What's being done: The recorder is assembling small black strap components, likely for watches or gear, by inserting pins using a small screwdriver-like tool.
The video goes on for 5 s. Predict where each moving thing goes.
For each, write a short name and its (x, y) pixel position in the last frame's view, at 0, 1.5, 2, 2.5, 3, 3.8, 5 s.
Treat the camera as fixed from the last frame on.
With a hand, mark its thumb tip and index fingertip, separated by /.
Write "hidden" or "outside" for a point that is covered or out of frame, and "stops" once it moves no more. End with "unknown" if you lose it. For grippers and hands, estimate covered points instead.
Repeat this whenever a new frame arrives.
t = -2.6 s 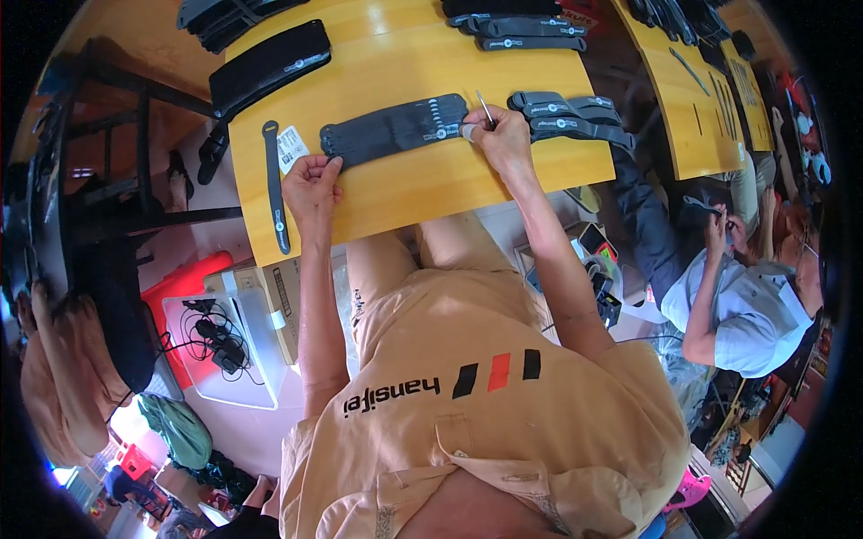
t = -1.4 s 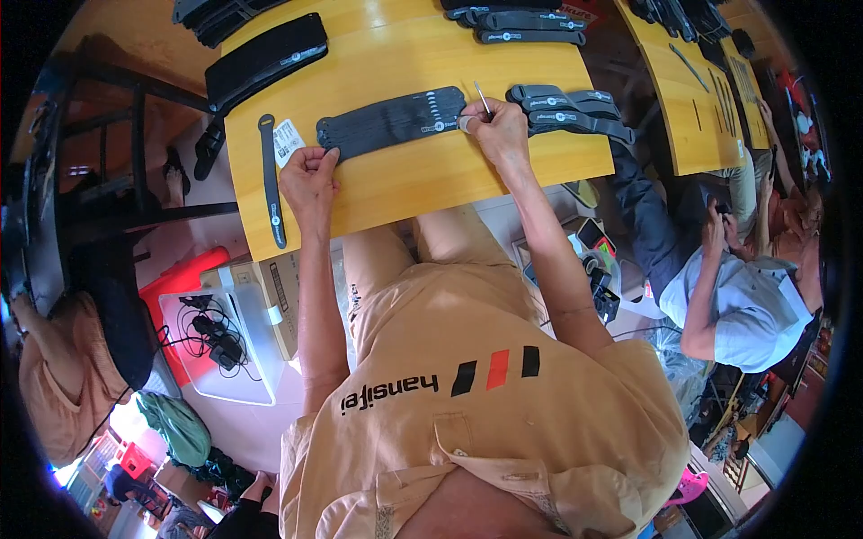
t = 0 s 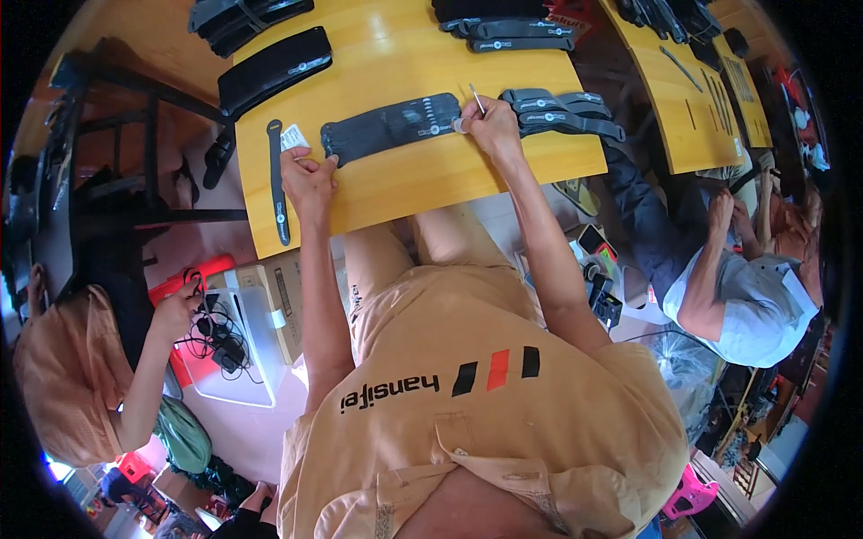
small yellow-handled pick tool: (483, 108) (471, 90) (452, 87) (435, 227) (428, 215) (424, 227) (437, 243)
black strap with white logo: (276, 183) (276, 183) (267, 202) (314, 185) (289, 189) (272, 213) (272, 221)
left hand: (335, 157)/(310, 153) (352, 134)/(316, 108) (287, 202)/(282, 200) (362, 199)/(366, 181) (355, 183)/(355, 171) (357, 192)/(347, 172) (359, 196)/(353, 177)
right hand: (461, 124)/(467, 122) (441, 78)/(445, 73) (432, 91)/(435, 82) (401, 209)/(394, 203) (433, 211)/(406, 174) (427, 222)/(399, 171) (427, 231)/(398, 174)

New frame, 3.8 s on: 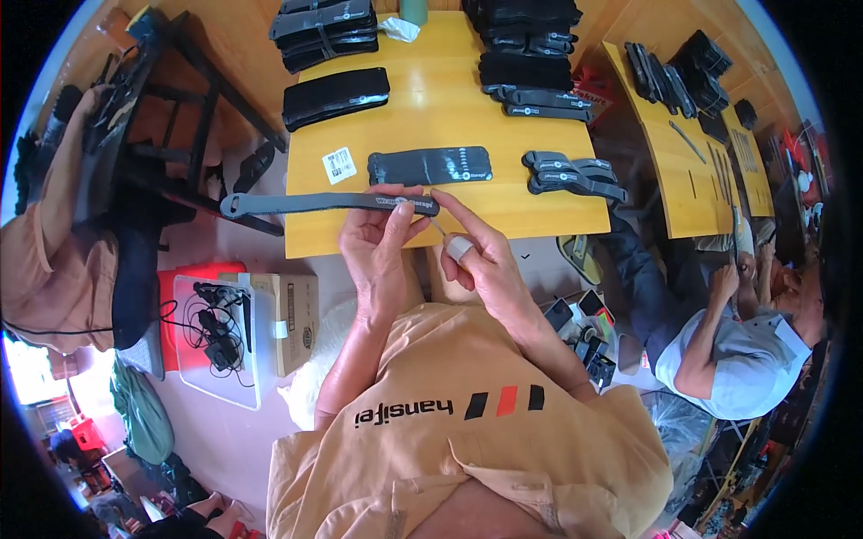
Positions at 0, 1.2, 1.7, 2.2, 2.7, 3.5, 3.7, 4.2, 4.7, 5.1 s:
small yellow-handled pick tool: (450, 245) (459, 262) (445, 244) (432, 240) (436, 248) (441, 255) (437, 266) (459, 237) (467, 234) (461, 248)
black strap with white logo: (330, 202) (327, 209) (332, 233) (338, 229) (355, 255) (363, 282) (364, 271) (363, 274) (353, 221) (360, 194)
left hand: (404, 202)/(398, 186) (405, 207)/(402, 191) (406, 213)/(402, 196) (411, 207)/(419, 211) (408, 206)/(418, 207) (414, 213)/(428, 214) (415, 210)/(434, 216) (423, 222)/(434, 225) (420, 221)/(428, 235) (429, 219)/(434, 242)
right hand: (455, 240)/(438, 196) (452, 250)/(435, 200) (444, 244)/(431, 202) (442, 252)/(427, 207) (434, 241)/(430, 203) (441, 238)/(426, 202) (434, 234)/(429, 197) (471, 231)/(436, 210) (473, 239)/(435, 218) (463, 248)/(441, 223)

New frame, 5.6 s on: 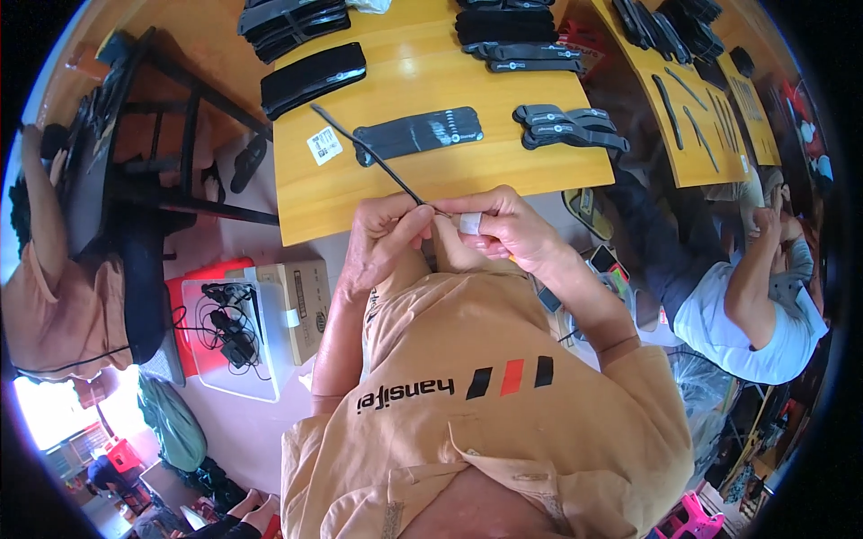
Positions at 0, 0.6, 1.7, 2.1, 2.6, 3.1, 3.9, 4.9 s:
small yellow-handled pick tool: hidden hidden hidden (546, 195) (688, 152) (665, 158) (521, 214) (500, 134)
black strap with white logo: (372, 155) (424, 169) (441, 194) (417, 154) (211, 213) (284, 176) (309, 180) (309, 180)
black strap with white logo: hidden hidden hidden (489, 142) (648, 103) (603, 115) (415, 211) (421, 153)
left hand: (427, 207)/(424, 233) (445, 226)/(441, 255) (465, 201)/(459, 239) (345, 157)/(323, 207) (168, 224)/(182, 244) (270, 210)/(284, 208) (392, 206)/(418, 199) (367, 163)/(366, 163)
right hand: (464, 222)/(436, 203) (452, 246)/(466, 248) (473, 203)/(482, 226) (551, 122)/(559, 155) (720, 98)/(720, 133) (681, 113)/(672, 124) (490, 218)/(477, 202) (479, 143)/(479, 139)

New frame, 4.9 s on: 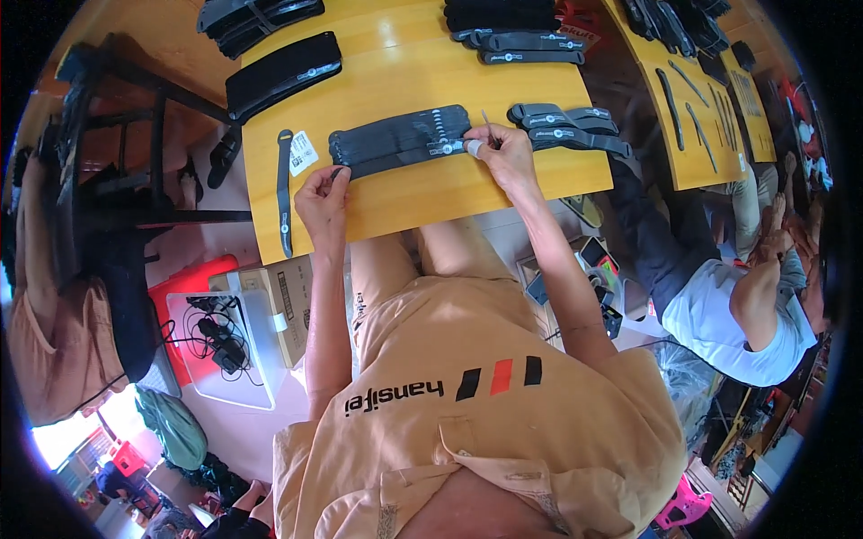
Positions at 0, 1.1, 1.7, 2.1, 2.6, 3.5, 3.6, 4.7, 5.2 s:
small yellow-handled pick tool: (492, 135) (489, 134) (489, 133) (487, 132) (487, 130) (456, 96) (455, 98) hidden (457, 211)
black strap with white logo: (283, 193) (283, 193) (283, 193) (283, 193) (283, 193) (283, 193) (283, 193) (283, 199) (365, 220)
left hand: (346, 171)/(345, 170) (348, 167)/(344, 170) (348, 166)/(343, 171) (346, 166)/(339, 169) (346, 163)/(333, 166) (433, 153)/(400, 107) (433, 153)/(399, 106) (288, 185)/(284, 181) (331, 207)/(333, 199)
right hand: (469, 144)/(468, 140) (470, 142)/(472, 138) (469, 142)/(472, 138) (471, 141)/(472, 137) (471, 139)/(474, 138) (432, 92)/(432, 86) (431, 91)/(432, 86) (447, 153)/(443, 148) (431, 223)/(425, 223)

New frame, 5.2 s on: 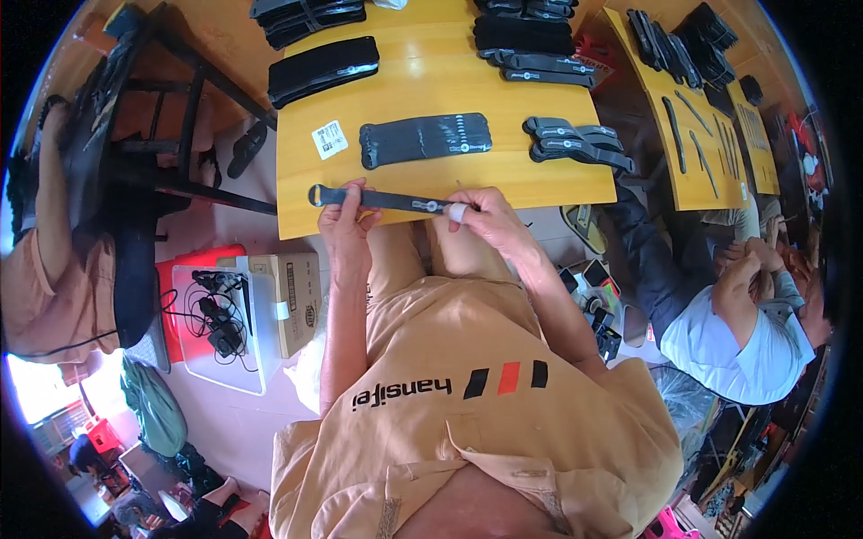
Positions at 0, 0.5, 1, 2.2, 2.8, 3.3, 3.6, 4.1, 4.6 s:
small yellow-handled pick tool: (472, 205) (510, 170) (507, 145) (507, 143) (507, 140) (512, 151) stops
sheet of overlapping black straps: (425, 139) (425, 139) (425, 139) (425, 139) (425, 139) (425, 139) (430, 140) (431, 140) (441, 132)
black strap with white logo: (387, 201) (425, 177) (428, 162) (427, 159) (427, 160) hidden hidden hidden hidden
left hand: (355, 188)/(358, 182) (360, 173)/(357, 171) (368, 163)/(364, 163) (367, 163)/(360, 164) (367, 163)/(356, 166) (354, 132)/(344, 146) (367, 119)/(352, 140) (375, 119)/(364, 135) (330, 135)/(334, 158)
right hand: (447, 212)/(441, 214) (486, 178)/(485, 178) (490, 152)/(491, 151) (489, 151)/(492, 150) (489, 151)/(493, 150) (511, 153)/(513, 150) stops

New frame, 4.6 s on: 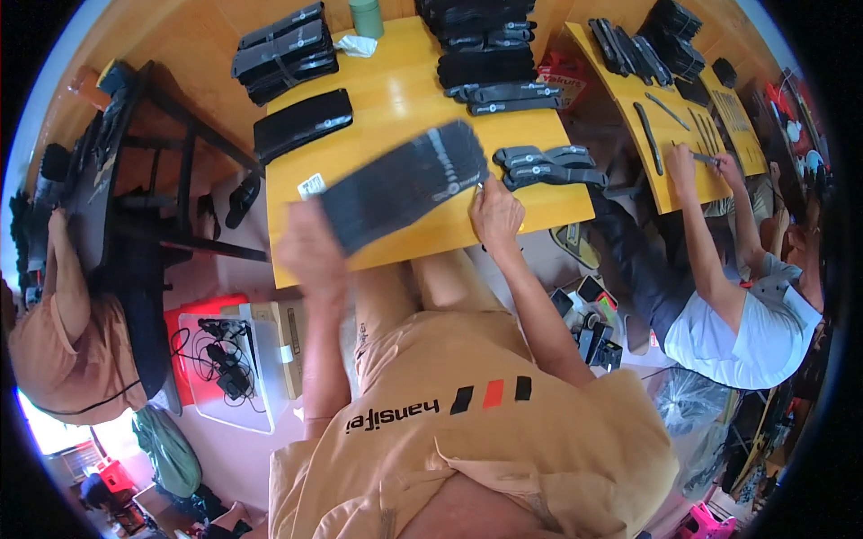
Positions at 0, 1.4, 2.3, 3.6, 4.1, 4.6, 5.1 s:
sheet of overlapping black straps: (399, 185) (381, 212) (384, 221) (392, 220) (381, 212) (342, 194) (303, 127)
left hand: (304, 197)/(311, 216) (305, 241)/(329, 246) (321, 247)/(336, 258) (308, 234)/(337, 225) (303, 222)/(330, 219) (271, 210)/(294, 211) (255, 137)/(261, 139)
right hand: (480, 191)/(484, 185) (455, 128)/(438, 146) (432, 134)/(423, 160) (466, 147)/(449, 153) (460, 144)/(437, 162) (410, 148)/(402, 150) (365, 101)/(359, 105)

